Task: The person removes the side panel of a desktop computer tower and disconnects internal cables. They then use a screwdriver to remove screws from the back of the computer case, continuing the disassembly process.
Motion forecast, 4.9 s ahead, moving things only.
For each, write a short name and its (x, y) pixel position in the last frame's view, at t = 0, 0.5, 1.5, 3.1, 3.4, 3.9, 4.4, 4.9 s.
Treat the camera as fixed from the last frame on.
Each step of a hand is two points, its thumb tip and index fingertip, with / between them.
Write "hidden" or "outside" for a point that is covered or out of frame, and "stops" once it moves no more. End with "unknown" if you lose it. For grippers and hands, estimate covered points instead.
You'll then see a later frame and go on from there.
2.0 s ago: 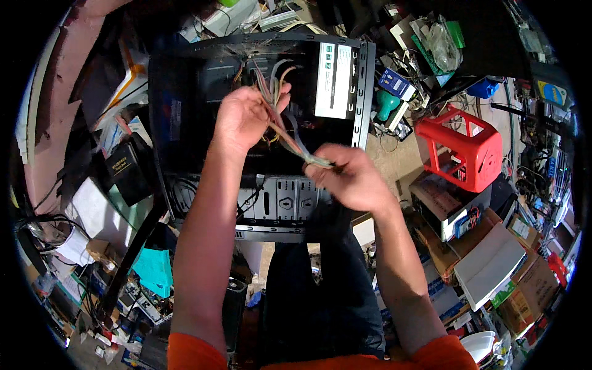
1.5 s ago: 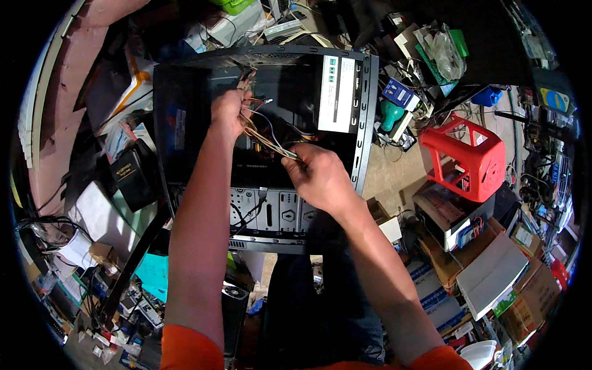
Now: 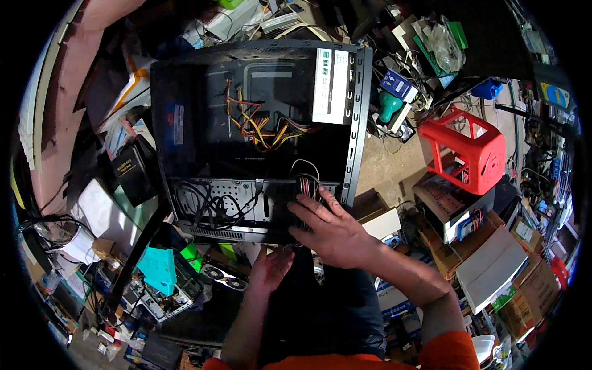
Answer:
black computer tower case: (259, 141) (259, 141) (259, 141) (250, 142) (248, 129) (242, 134) (245, 126) (241, 134)
bundle of thin multicolored wires: (306, 190) (301, 196) (196, 208) stops
left hand: (266, 249)/(278, 250) (268, 136)/(264, 117) (254, 213)/(248, 197) (171, 171)/(164, 145) (160, 160)/(155, 135) (159, 157)/(146, 136) (215, 205)/(205, 190) (265, 226)/(257, 219)
right hand: (314, 243)/(299, 230) (308, 250)/(293, 236) (352, 155)/(356, 138) (351, 161)/(354, 148) (326, 167)/(336, 137) (330, 169)/(349, 154) (372, 280)/(376, 275) (425, 247)/(421, 248)

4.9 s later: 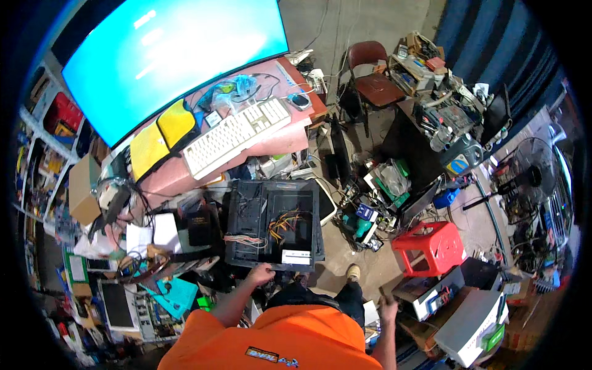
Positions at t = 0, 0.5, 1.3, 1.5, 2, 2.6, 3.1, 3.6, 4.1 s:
black computer tower case: (273, 225) (285, 221) stops
left hand: (275, 274)/(270, 272) (294, 316)/(289, 315) (282, 325)/(281, 324) (277, 315)/(274, 317) (322, 263)/(319, 265) (375, 256)/(376, 254) (356, 246)/(357, 241) (332, 248)/(331, 244) (337, 262)/(337, 257)

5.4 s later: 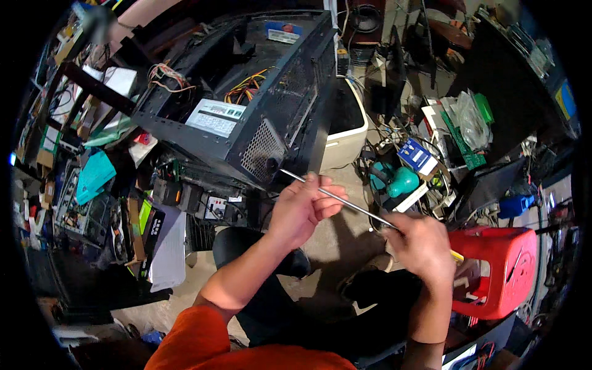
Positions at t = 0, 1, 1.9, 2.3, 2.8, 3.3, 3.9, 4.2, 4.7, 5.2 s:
black computer tower case: (245, 97) (245, 97) (245, 97) (245, 97) (245, 104) (258, 104) (262, 108) (262, 108) (248, 107) (261, 115)
long yellow-handled screwdriver: (370, 214) (363, 227) (366, 219) (370, 217) (365, 220) (364, 214) (364, 219) (358, 214) (358, 216) (367, 222)
left hand: (310, 174)/(330, 182) (282, 185)/(299, 188) (279, 183)/(297, 185) (215, 183)/(229, 186) (216, 128)/(206, 134) (222, 126)/(209, 133) (214, 189)/(204, 153) (278, 211)/(286, 209) (198, 116)/(197, 128) (203, 127)/(205, 140)
right hand: (392, 229)/(391, 220) (438, 255)/(440, 251) (442, 249)/(450, 248) (458, 242)/(444, 235) (429, 241)/(424, 253) (425, 253)/(428, 236) (421, 250)/(422, 253) (420, 243)/(423, 226) (429, 229)/(417, 245) (438, 252)/(434, 235)

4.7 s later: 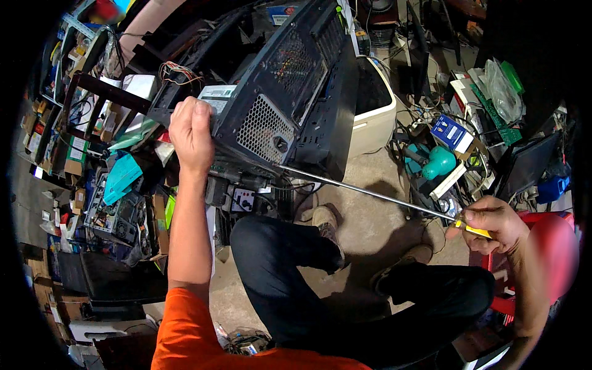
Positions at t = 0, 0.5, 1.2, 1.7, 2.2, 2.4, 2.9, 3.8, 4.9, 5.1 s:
long yellow-handled screwdriver: (388, 199) (399, 206) (398, 229) (398, 206) (396, 206) (404, 209) (401, 200) (404, 207) (406, 203) (408, 196)
left hand: (204, 102)/(207, 115) (204, 110)/(212, 125) (196, 113)/(209, 127) (195, 113)/(208, 128) (195, 116)/(208, 128) (202, 109)/(214, 123) (203, 111)/(213, 124) (296, 199)/(310, 194) (289, 181)/(302, 176) (290, 181)/(301, 176)
right hand: (469, 212)/(456, 232) (479, 240)/(475, 220) (486, 281)/(486, 252) (483, 239)/(486, 215) (484, 237)/(483, 207) (496, 237)/(485, 226) (511, 198)/(503, 208) (516, 222)/(501, 228) (505, 218)/(503, 219) (509, 209)/(505, 205)

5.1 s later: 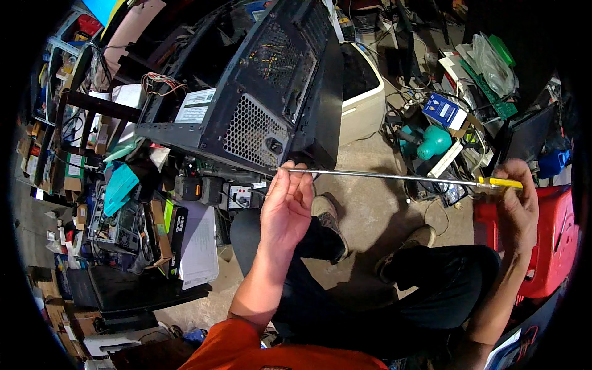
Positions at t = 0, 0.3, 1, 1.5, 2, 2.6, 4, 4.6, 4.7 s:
long yellow-handled screwdriver: (398, 177) (395, 176) (394, 183) (401, 185) (404, 190) (420, 155) (407, 157) (399, 155) (399, 152)
left hand: (277, 172)/(289, 166) (278, 172)/(289, 162) (266, 176)/(276, 163) (264, 175)/(275, 162) (271, 176)/(282, 167) (295, 190)/(305, 186) (200, 108)/(191, 125) stops
right hand: (508, 183)/(504, 179) (511, 179)/(503, 179) (503, 194)/(501, 185) (502, 204)/(510, 175) (506, 215)/(509, 204) (505, 191)/(507, 180) (498, 186)/(488, 173) (466, 180)/(471, 177) (468, 179)/(473, 171)

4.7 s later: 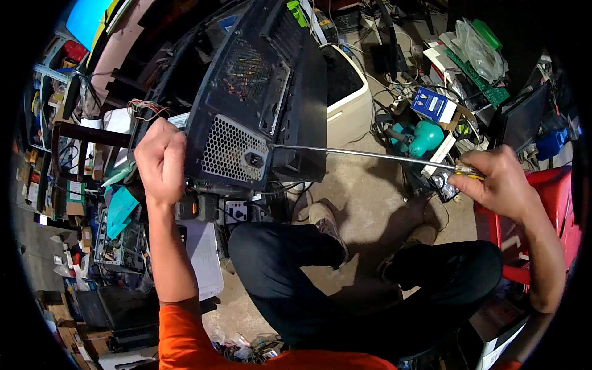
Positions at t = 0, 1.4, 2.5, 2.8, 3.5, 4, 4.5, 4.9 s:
long yellow-handled screwdriver: (384, 156) (379, 158) (373, 154) (373, 156) (377, 155) (381, 158) (382, 161) (395, 144)
left hand: (178, 136)/(174, 150) (326, 156)/(348, 160) (327, 141)/(344, 139) (328, 139)/(344, 138) (278, 150)/(302, 133) (275, 148)/(303, 132) (279, 146)/(302, 134) (320, 161)/(329, 158)
right hand: (459, 178)/(464, 167) (463, 177)/(470, 163) (455, 178)/(465, 159) (440, 177)/(446, 158) (420, 165)/(426, 160) (417, 170)/(427, 168) (422, 176)/(431, 175) (432, 167)/(440, 164)

